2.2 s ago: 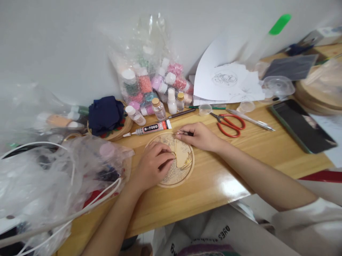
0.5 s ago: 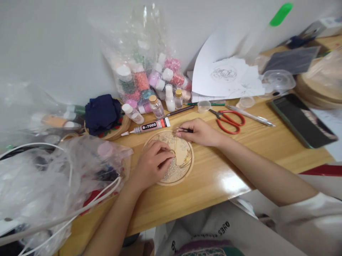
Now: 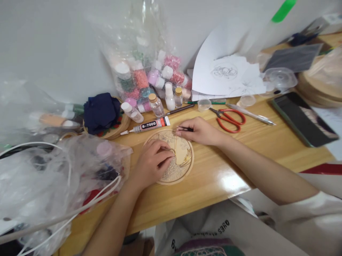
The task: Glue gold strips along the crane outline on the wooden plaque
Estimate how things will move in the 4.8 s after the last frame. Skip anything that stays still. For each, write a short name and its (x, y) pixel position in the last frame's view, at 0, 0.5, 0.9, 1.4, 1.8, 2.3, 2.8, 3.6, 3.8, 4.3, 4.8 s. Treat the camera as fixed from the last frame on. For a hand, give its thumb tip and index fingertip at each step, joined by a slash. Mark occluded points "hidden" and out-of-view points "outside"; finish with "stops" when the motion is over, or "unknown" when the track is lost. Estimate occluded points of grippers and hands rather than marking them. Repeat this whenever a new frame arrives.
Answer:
right hand: (176, 134)/(186, 137) (176, 134)/(185, 138) (176, 134)/(183, 138) (176, 134)/(184, 138) (176, 134)/(179, 138) (175, 137)/(178, 137) (174, 137)/(179, 138) (175, 137)/(180, 138) (174, 136)/(180, 138) (175, 137)/(182, 138) (177, 137)/(183, 139)

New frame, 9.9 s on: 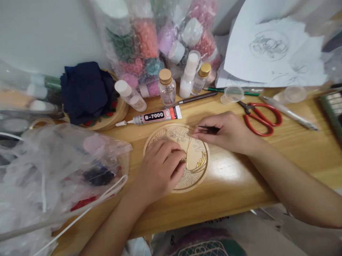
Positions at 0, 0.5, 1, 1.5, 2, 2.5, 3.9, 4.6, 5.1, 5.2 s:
left hand: (183, 161)/(185, 159) (182, 161)/(184, 160) (182, 160)/(184, 160) (183, 160)/(185, 160) (183, 159)/(185, 159) (183, 159)/(185, 159) (180, 160)/(185, 158) (176, 163)/(185, 160) (175, 170)/(186, 161) (175, 170)/(185, 162)

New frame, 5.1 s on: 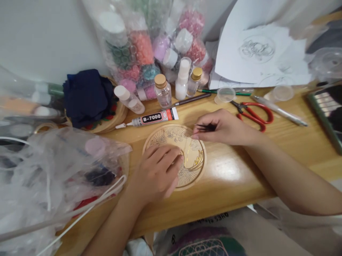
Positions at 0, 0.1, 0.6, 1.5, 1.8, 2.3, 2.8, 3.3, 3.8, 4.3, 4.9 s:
left hand: (174, 169)/(183, 160) (173, 168)/(183, 161) (169, 166)/(182, 157) (171, 168)/(183, 160) (171, 168)/(183, 159) (168, 160)/(183, 156) (171, 163)/(182, 164) (173, 162)/(181, 165) (174, 162)/(182, 164) (173, 163)/(184, 162) (173, 165)/(185, 164)
right hand: (192, 138)/(197, 138) (192, 138)/(197, 139) (191, 139)/(198, 138) (192, 137)/(198, 138) (194, 138)/(204, 137) stops

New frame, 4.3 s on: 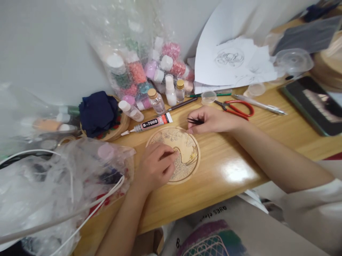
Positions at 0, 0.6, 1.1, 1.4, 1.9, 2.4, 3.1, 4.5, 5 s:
black tweezers: (196, 121) (196, 121) (196, 121) (196, 121) (196, 121) (195, 115) (196, 114) (195, 107) (194, 107)
left hand: (171, 159)/(180, 157) (171, 160)/(181, 159) (172, 156)/(180, 153) (170, 160)/(181, 158) (158, 147)/(166, 143) (154, 145)/(163, 139) (162, 136)/(165, 131) (171, 120)/(174, 133) (177, 123)/(173, 134)
right hand: (186, 134)/(193, 132) (186, 134)/(193, 132) (186, 134)/(193, 132) (186, 134)/(192, 132) (186, 132)/(191, 131) (182, 128)/(192, 128) (187, 129)/(193, 126) (188, 113)/(190, 113) (187, 110)/(191, 113)

